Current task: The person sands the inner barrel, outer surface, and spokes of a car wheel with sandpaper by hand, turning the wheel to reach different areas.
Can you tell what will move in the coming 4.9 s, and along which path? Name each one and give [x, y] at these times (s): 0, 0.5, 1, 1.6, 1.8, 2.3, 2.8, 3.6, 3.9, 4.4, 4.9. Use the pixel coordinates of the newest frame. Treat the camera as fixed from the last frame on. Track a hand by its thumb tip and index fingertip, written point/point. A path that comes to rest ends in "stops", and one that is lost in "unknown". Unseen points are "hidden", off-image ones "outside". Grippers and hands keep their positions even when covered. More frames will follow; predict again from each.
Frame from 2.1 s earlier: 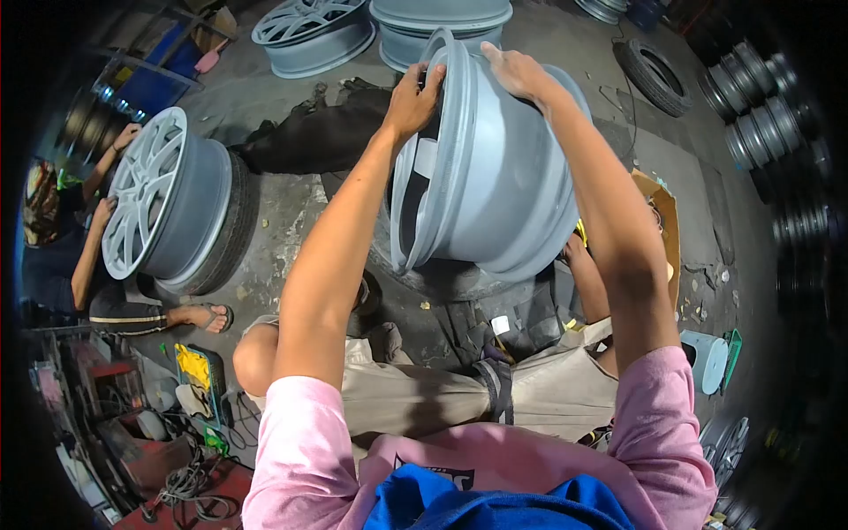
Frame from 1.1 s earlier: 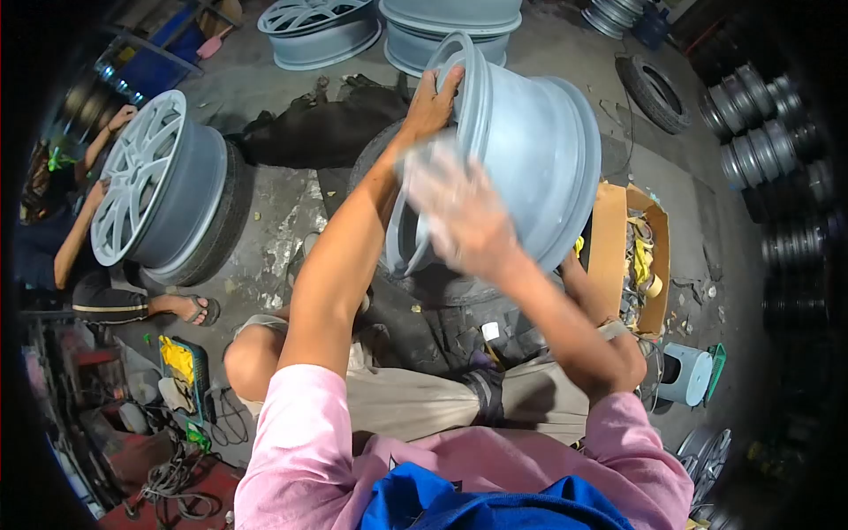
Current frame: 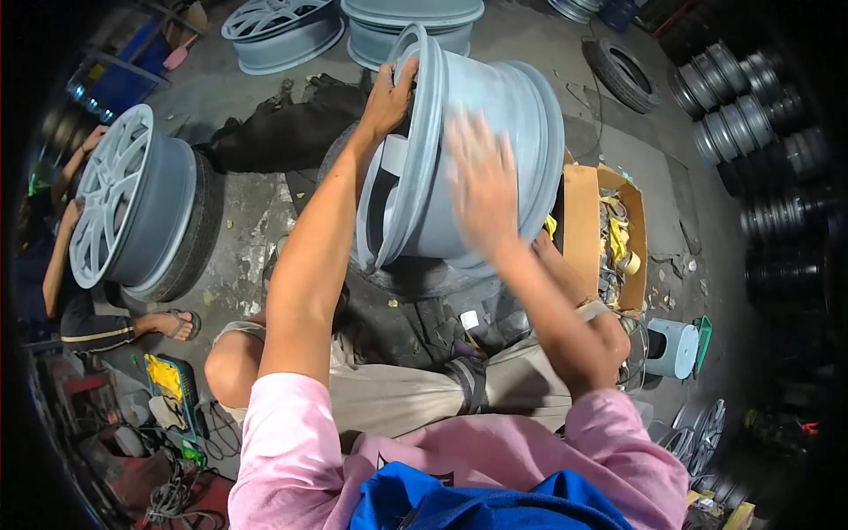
grey sandpaper sheet: [466, 125] [521, 63] [536, 194] [505, 56] [549, 85] [508, 67] [531, 156] [582, 135] [553, 96] [525, 119] [494, 232]
left hand: [414, 63]/[400, 67] [417, 61]/[402, 64] [423, 63]/[407, 69] [420, 65]/[409, 71] [422, 63]/[410, 71] [375, 93]/[378, 98] [376, 162]/[377, 178] [379, 178]/[386, 209] [378, 175]/[388, 198] [431, 101]/[428, 124] [433, 108]/[426, 135]
right hand: [448, 172]/[449, 129] [504, 68]/[511, 70] [522, 221]/[531, 189] [500, 52]/[500, 56] [558, 95]/[545, 80] [489, 80]/[490, 72] [514, 184]/[516, 151] [571, 150]/[564, 158] [541, 102]/[546, 111] [512, 134]/[517, 109] [488, 255]/[481, 226]

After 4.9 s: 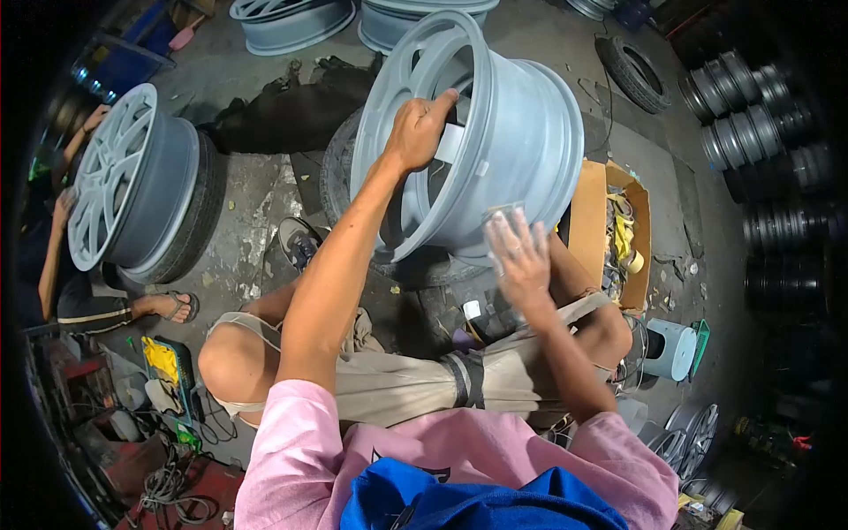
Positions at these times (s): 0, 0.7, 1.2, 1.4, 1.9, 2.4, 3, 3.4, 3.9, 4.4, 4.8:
light grey primed car wheel: [468, 139] [470, 142] [467, 143] [469, 144] [470, 143] [472, 148] [475, 152] [481, 155] [480, 155] [478, 145] [480, 147]
grey sandpaper sheet: [505, 223] [558, 205] [581, 115] [578, 164] [576, 175] [567, 81] [541, 276] [560, 268] [524, 216] [489, 204] [501, 182]
left hand: [450, 94]/[440, 121] [455, 96]/[441, 128] [447, 96]/[432, 130] [455, 101]/[445, 127] [459, 99]/[443, 131] [449, 99]/[444, 121] [453, 99]/[449, 114] [445, 101]/[453, 97] [450, 98]/[449, 108] [449, 95]/[440, 120] [457, 97]/[445, 124]
right hand: [497, 246]/[492, 216] [547, 235]/[547, 202] [567, 129]/[565, 103] [570, 186]/[565, 158] [586, 184]/[579, 156] [552, 86]/[556, 73] [562, 278]/[545, 268] [560, 267]/[551, 260] [509, 235]/[520, 207] [482, 234]/[483, 187] [489, 221]/[496, 175]

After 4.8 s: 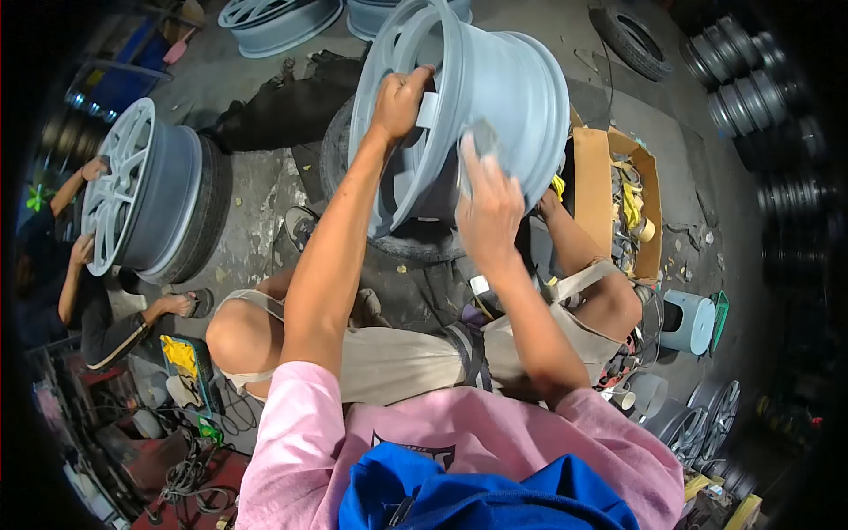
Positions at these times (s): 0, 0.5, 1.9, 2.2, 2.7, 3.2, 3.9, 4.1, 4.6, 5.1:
grey sandpaper sheet: [478, 143] [481, 67] outside [432, 51] [407, 180] [485, 39] [517, 43] [540, 168] [516, 26] [508, 243]
right hand: [472, 184]/[471, 137] [466, 63]/[469, 49] outside [434, 91]/[423, 57] [401, 226]/[394, 196] [479, 44]/[479, 33] [506, 46]/[511, 41] [526, 193]/[533, 166] [509, 26]/[524, 37] [504, 271]/[502, 249]

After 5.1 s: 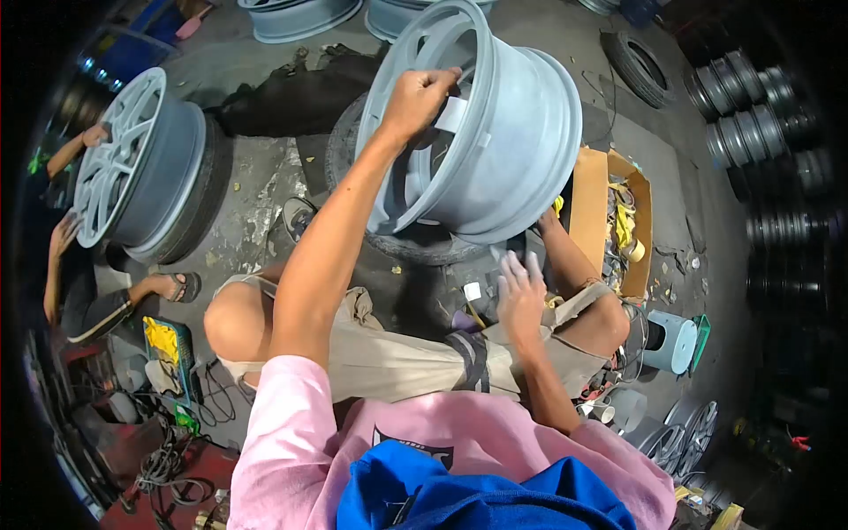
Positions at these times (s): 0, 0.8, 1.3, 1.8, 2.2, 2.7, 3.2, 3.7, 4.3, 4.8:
light grey primed car wheel: [468, 126] [470, 124] [481, 138] [467, 127] [468, 126] [486, 129] [479, 124] [469, 126] [472, 123] [479, 124]
grey sandpaper sheet: [510, 252] [503, 249] [587, 202] [514, 131] [510, 55] [548, 76] [571, 169] [543, 155] [484, 121] [497, 65]
left hand: [454, 71]/[450, 95] [386, 118]/[381, 142] [403, 128]/[392, 146] [373, 119]/[382, 136] [366, 121]/[372, 147] [441, 53]/[434, 69] [501, 69]/[465, 74] [493, 84]/[462, 83] [492, 40]/[453, 81] [475, 23]/[456, 78]
right hand: [504, 279]/[504, 257] [512, 236]/[495, 233] [582, 192]/[566, 207] [495, 157]/[505, 126] [491, 70]/[501, 50] [535, 79]/[539, 78] [550, 193]/[554, 159] [521, 181]/[524, 152] [460, 151]/[468, 116] [484, 78]/[489, 55]

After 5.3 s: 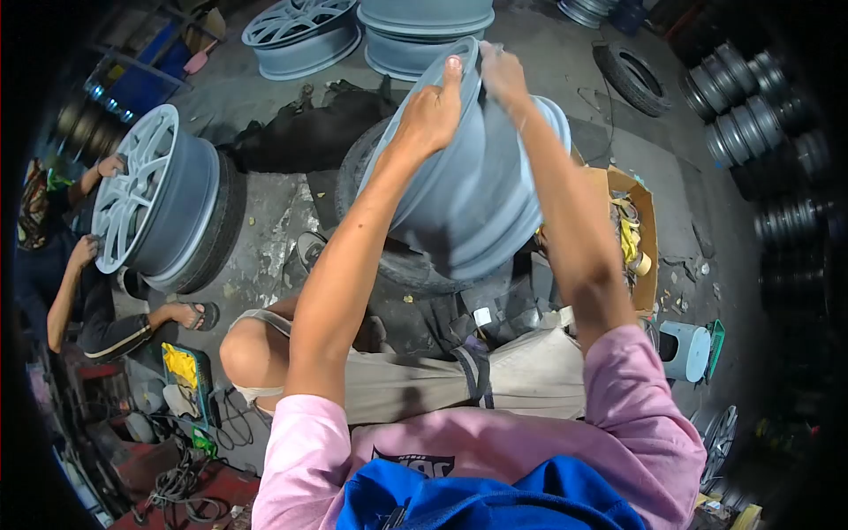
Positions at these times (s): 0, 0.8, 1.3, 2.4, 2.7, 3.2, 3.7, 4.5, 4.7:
light grey primed car wheel: [466, 162] [442, 162] [442, 162] [473, 167] [471, 162] [473, 162] [477, 171] stops
grey sandpaper sheet: [492, 52] [398, 174] [431, 100] [506, 72] [498, 222] [556, 111] [593, 212] [566, 219] [579, 223]
left hand: [455, 59]/[449, 115] [323, 88]/[394, 100] [292, 89]/[363, 93] [446, 125]/[429, 136] [453, 131]/[428, 125] [455, 125]/[429, 126] [494, 138]/[478, 131] [549, 190]/[545, 206] [556, 202]/[554, 219]
right hand: [477, 44]/[483, 60] [393, 224]/[377, 198] [411, 134]/[413, 101] [501, 66]/[503, 81] [479, 242]/[482, 210] [568, 110]/[553, 105] [612, 226]/[603, 209] [590, 255]/[573, 217] [600, 234]/[581, 205]

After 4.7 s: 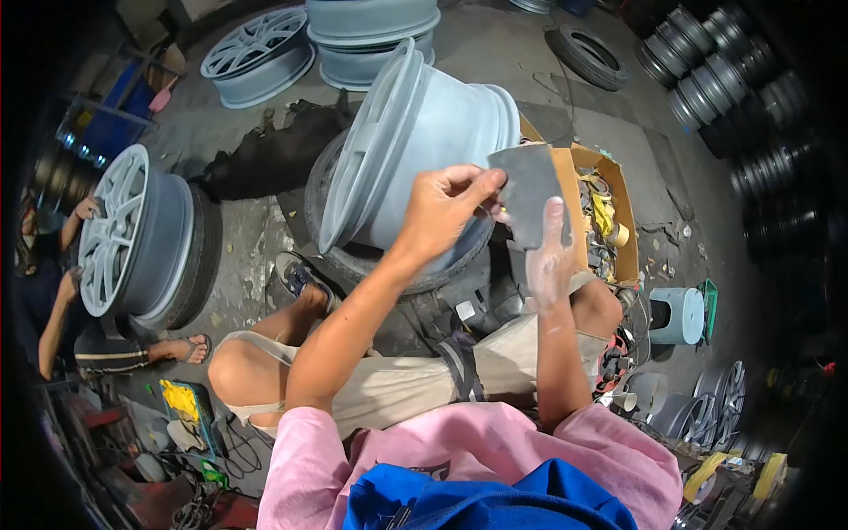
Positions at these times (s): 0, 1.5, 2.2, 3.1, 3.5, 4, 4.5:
grey sandpaper sheet: [529, 193] [519, 105] [509, 163] [489, 90] [466, 179] [466, 282] [445, 277]
left hand: [499, 176]/[502, 193] [424, 107]/[394, 100] [423, 107]/[402, 103] [417, 77]/[402, 104] [343, 160]/[337, 169] [338, 190]/[330, 194] [345, 191]/[332, 182]
right hand: [551, 200]/[531, 177] [519, 105]/[517, 106] [509, 188]/[507, 162] [473, 90]/[480, 85] [460, 199]/[454, 178] [463, 263]/[463, 272] [432, 259]/[435, 275]

